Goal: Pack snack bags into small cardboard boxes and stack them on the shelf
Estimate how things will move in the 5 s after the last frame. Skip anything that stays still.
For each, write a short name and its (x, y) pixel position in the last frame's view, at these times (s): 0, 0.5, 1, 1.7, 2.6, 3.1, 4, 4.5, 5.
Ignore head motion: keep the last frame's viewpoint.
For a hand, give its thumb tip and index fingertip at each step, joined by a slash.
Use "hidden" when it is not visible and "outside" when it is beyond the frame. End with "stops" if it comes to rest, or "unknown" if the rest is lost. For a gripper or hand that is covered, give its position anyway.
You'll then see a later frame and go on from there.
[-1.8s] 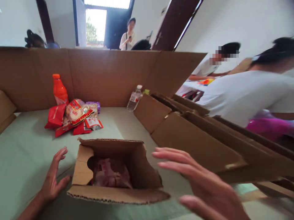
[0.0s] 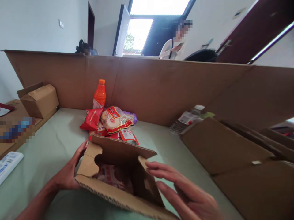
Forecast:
small cardboard box with clear tape: (120, 180) (117, 167) (115, 170) (117, 179) (118, 180) (120, 183) (125, 186) (121, 178) (105, 172)
puffy red snack bag with clear window: (92, 119) (92, 119) (99, 114) (107, 162) (101, 153) (102, 162) (103, 180) (111, 179) (111, 179)
left hand: (90, 187)/(86, 143) (78, 197)/(86, 148) (83, 193)/(84, 147) (84, 192)/(79, 145) (83, 193)/(80, 146) (84, 193)/(80, 146) (86, 197)/(84, 149) (87, 191)/(84, 149) (84, 175)/(85, 151)
right hand: (163, 182)/(152, 174) (101, 130)/(92, 128) (106, 100)/(105, 101) (129, 143)/(121, 146) (106, 159)/(111, 167) unknown

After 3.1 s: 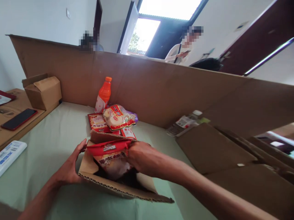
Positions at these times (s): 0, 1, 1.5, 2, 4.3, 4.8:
small cardboard box with clear tape: (119, 174) (125, 178) (120, 170) (105, 164) (114, 156) (111, 163)
puffy red snack bag with clear window: (108, 153) (108, 170) (117, 169) (117, 169) hidden hidden
smartphone with red case: (19, 119) (19, 119) (19, 119) hidden outside outside
left hand: (91, 180)/(86, 138) (93, 184)/(90, 141) (93, 180)/(90, 141) (90, 164)/(91, 143) (3, 125)/outside (79, 199)/(78, 142)

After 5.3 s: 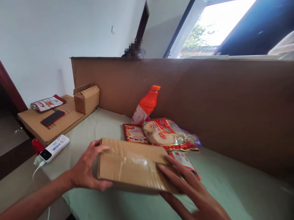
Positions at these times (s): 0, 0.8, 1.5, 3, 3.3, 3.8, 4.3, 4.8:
small cardboard box with clear tape: (138, 166) (68, 113) (98, 110) stops
small plain cardboard box: hidden hidden hidden hidden outside outside (231, 208) outside
left hand: (108, 185)/(108, 148) (60, 117)/(52, 107) (132, 161)/(132, 148) outside/(155, 172) (148, 214)/(147, 163) (141, 207)/(144, 159) (145, 201)/(140, 157) (145, 205)/(143, 157)
right hand: (156, 178)/(151, 157) (125, 170)/(121, 167) (119, 183)/(118, 174) unknown

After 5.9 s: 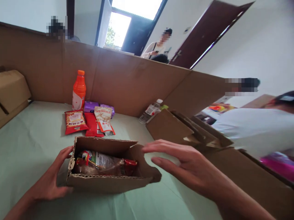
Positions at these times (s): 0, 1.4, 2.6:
small plain cardboard box: (110, 166) (109, 167) (28, 111)
left hand: (72, 187)/(71, 148) (79, 167)/(87, 156) (25, 113)/(17, 108)
right hand: (147, 159)/(137, 153) (127, 176)/(119, 155) (72, 166)/(66, 165)

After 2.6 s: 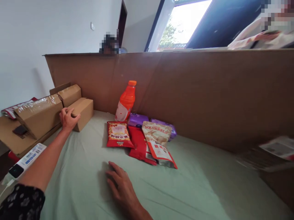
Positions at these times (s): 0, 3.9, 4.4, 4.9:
small plain cardboard box: (80, 113) (95, 107) stops
beige and orange Three Squirrels pouch: (158, 142) (155, 138) (280, 179) hidden
right hand: (110, 180)/(105, 175) (162, 134)/(161, 134) outside unknown

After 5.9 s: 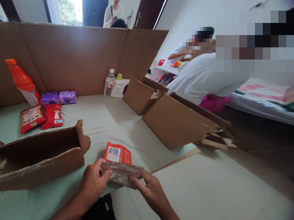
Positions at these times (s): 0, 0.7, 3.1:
small cardboard box with torn flaps: (41, 158) (41, 158) (46, 169)
left hand: (112, 170)/(112, 170) (111, 172)/(104, 180) outside/(2, 189)
right hand: (130, 174)/(128, 176) (136, 174)/(136, 176) unknown

